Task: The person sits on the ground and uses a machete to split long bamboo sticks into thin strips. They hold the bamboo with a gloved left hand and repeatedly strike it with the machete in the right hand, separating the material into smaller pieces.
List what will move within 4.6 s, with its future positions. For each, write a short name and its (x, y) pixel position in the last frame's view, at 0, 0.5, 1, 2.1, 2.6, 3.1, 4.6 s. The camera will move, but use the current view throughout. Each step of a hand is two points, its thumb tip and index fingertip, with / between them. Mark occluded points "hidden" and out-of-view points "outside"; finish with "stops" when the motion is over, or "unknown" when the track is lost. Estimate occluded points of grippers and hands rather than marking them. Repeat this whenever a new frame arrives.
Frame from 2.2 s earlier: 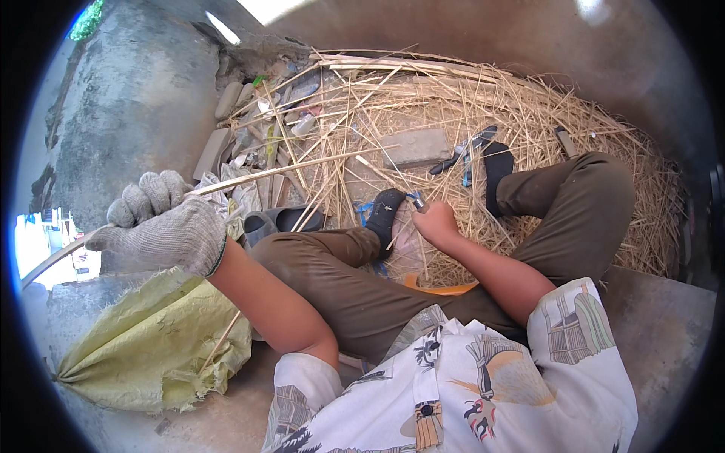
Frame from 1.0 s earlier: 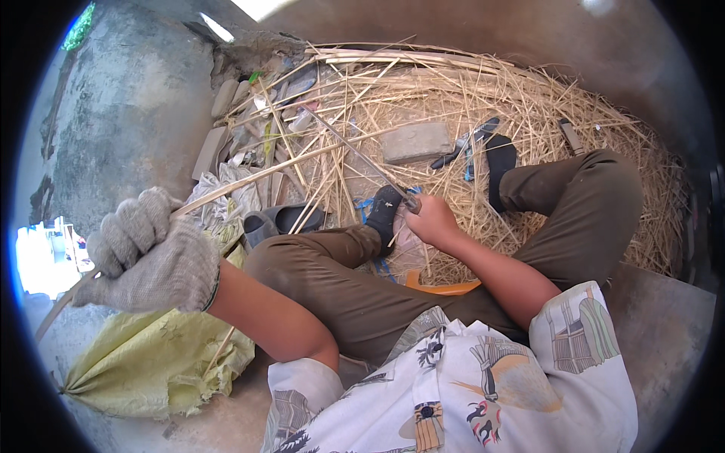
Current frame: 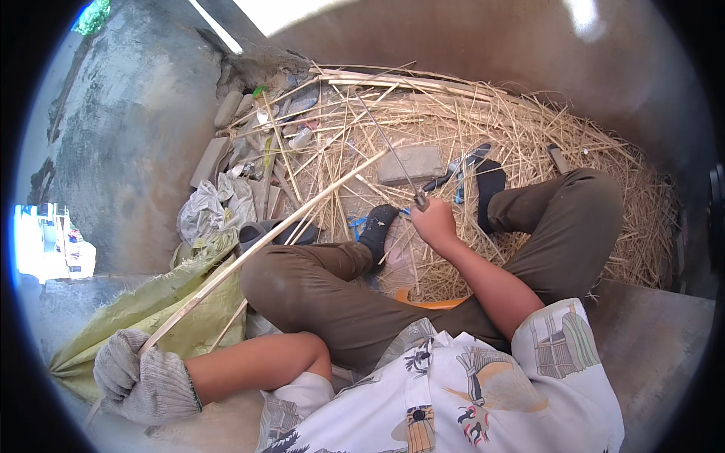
long thin bamboo strip: (227, 272) (221, 278) (222, 283) (191, 245) (243, 168) (245, 156) (184, 163)
machete: (394, 153) (379, 163) (374, 164) (453, 168) (403, 176) (396, 177) (366, 187)
left hand: (98, 396)/(123, 397) (98, 391)/(126, 386) (113, 407)/(134, 400) (70, 331)/(116, 311) (113, 215)/(187, 194) (135, 175)/(192, 122) (149, 184)/(212, 177)
right hand: (415, 207)/(420, 213) (409, 209)/(417, 211) (407, 209)/(414, 211) (434, 203)/(438, 204) (411, 223)/(415, 230) (409, 227)/(412, 235) (393, 229)/(401, 232)

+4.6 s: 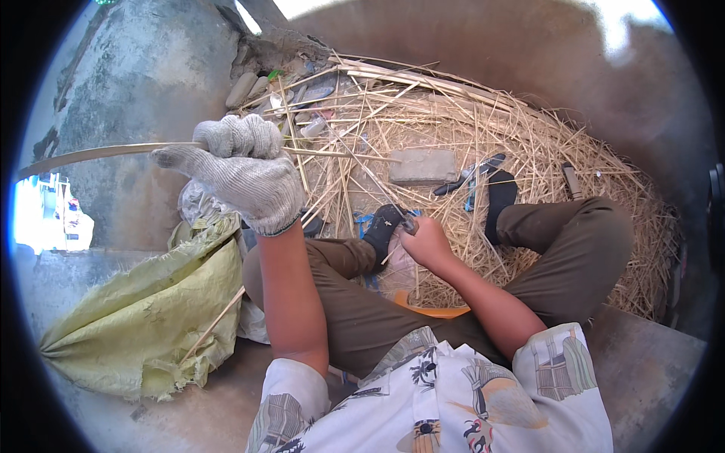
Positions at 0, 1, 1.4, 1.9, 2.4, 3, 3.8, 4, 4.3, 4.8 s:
long thin bamboo strip: (193, 146) (218, 210) (209, 234) (212, 242) (209, 253) (205, 257) (216, 138) (185, 118) (184, 120) (318, 151)
machete: (378, 186) (383, 157) (410, 150) (391, 154) (379, 167) (467, 163) (438, 167) (436, 170) (408, 163) (388, 180)
left hand: (152, 166)/(223, 163) (79, 276)/(120, 311) (79, 332)/(110, 350) (83, 367)/(109, 369) (83, 387)/(114, 395) (68, 355)/(107, 360) (180, 152)/(231, 123) (187, 126)/(230, 107) (190, 126)/(255, 131) (163, 152)/(250, 156)
right hand: (402, 232)/(409, 235) (411, 216)/(417, 217) (426, 205)/(432, 211) (419, 209)/(426, 212) (409, 221)/(414, 220) (443, 202)/(446, 205) (426, 215)/(430, 218) (425, 216)/(429, 221) (414, 215)/(419, 228) (405, 227)/(409, 233)

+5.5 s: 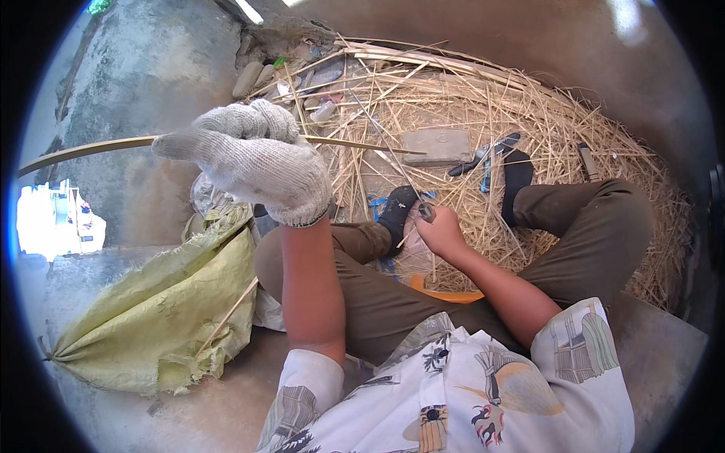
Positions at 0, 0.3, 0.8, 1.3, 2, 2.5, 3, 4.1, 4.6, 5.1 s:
long thin bamboo strip: (306, 138) (299, 138) (243, 173) (214, 217) (211, 255) (212, 240) (197, 201) (243, 84) (269, 88) (265, 87)
machete: (392, 155) (397, 160) (378, 158) (378, 146) (404, 134) (433, 117) (449, 96) (436, 66) (417, 76) (458, 64)
left hand: (157, 153)/(243, 147) (154, 153)/(235, 149) (105, 245)/(165, 223) (85, 321)/(127, 313) (100, 389)/(139, 375) (121, 413)/(148, 410) (83, 320)/(139, 289) (302, 45)/(311, 40) (376, 81)/(378, 78) (370, 79)/(371, 88)
right hand: (417, 217)/(423, 226) (419, 214)/(424, 221) (414, 215)/(419, 215) (417, 205)/(423, 208) (426, 196)/(433, 201) (442, 179)/(446, 189) (434, 181)/(450, 185) (434, 235)/(458, 225) (429, 263)/(457, 246) (446, 261)/(471, 244)

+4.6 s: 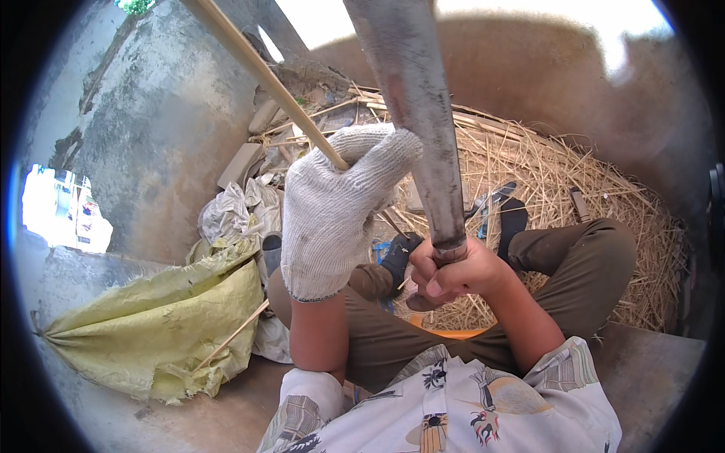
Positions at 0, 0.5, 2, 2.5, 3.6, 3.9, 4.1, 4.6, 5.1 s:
long thin bamboo strip: (317, 138) (316, 137) (312, 142) (288, 137) (245, 157) (246, 159) (250, 168) (267, 163) (262, 166)
machete: (428, 136) (461, 127) (419, 133) (431, 125) (404, 208) (401, 207) (396, 208) (399, 203) (394, 199)
left hand: (401, 144)/(400, 140) (397, 143)/(395, 148) (367, 149)/(388, 136) (334, 118)/(335, 114) (250, 153)/(313, 189) (247, 159)/(314, 190) (250, 164)/(321, 196) (264, 154)/(329, 191) (266, 154)/(325, 191)
right hand: (431, 292)/(455, 279) (446, 288)/(467, 276) (431, 306)/(446, 291) (425, 251)/(449, 253) (430, 277)/(436, 284) (430, 280)/(433, 283) (429, 280)/(433, 282) (430, 271)/(435, 275) (428, 267)/(434, 273)

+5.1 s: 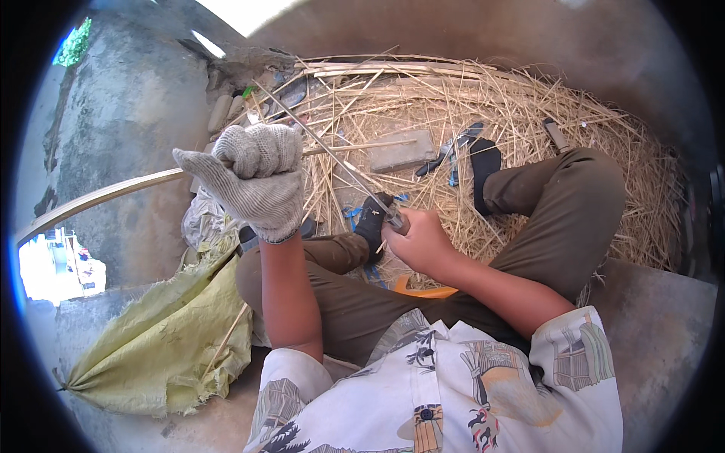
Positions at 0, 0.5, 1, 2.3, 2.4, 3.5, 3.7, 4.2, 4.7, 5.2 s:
long thin bamboo strip: (176, 174) (175, 174) (176, 168) (187, 130) (183, 120) (192, 110) (179, 117) (182, 104) (156, 129) (150, 134)
machete: (341, 164) (340, 161) (347, 153) (374, 144) (373, 144) (376, 136) (376, 139) (384, 111) (397, 112) (392, 110)
left hand: (175, 163)/(242, 179) (180, 181)/(248, 170) (181, 185)/(251, 166) (187, 147)/(254, 133) (187, 136)/(238, 114) (203, 116)/(252, 120) (185, 134)/(229, 118) (189, 122)/(238, 117) (161, 141)/(206, 134) (154, 146)/(192, 137)
right hand: (389, 228)/(399, 232) (386, 223)/(396, 227) (390, 217)/(405, 223) (401, 204)/(411, 216) (402, 205)/(412, 216) (405, 205)/(413, 215) (405, 204)/(413, 212) (406, 205)/(414, 213) (402, 205)/(412, 215) (402, 211)/(417, 222)

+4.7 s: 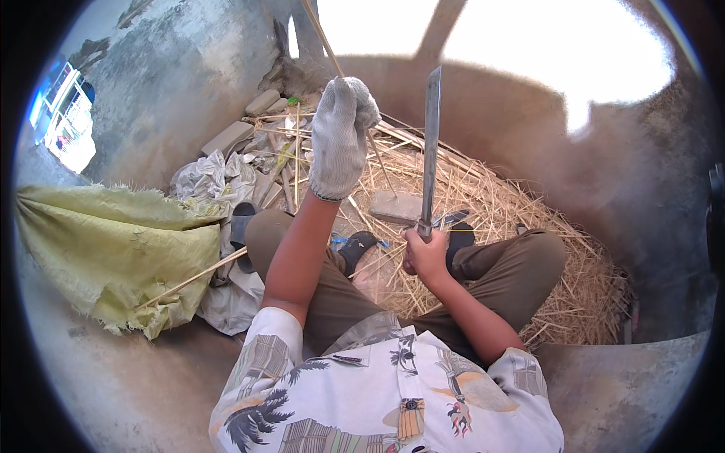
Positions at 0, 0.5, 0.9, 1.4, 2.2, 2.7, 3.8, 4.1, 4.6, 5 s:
long thin bamboo strip: (339, 74) (326, 72) (313, 74) (322, 75) (330, 81) (328, 82) (321, 83) (320, 81) (287, 85) (223, 118)
machete: (429, 168) (426, 165) (412, 168) (400, 175) (393, 185) (399, 178) (396, 178) (409, 164) (382, 174) (367, 176)
left hand: (340, 82)/(360, 102) (325, 80)/(347, 97) (313, 82)/(337, 98) (322, 84)/(349, 100) (325, 89)/(350, 113) (322, 91)/(350, 110) (325, 94)/(353, 116) (318, 92)/(347, 118) (285, 97)/(326, 131) (219, 135)/(290, 152)

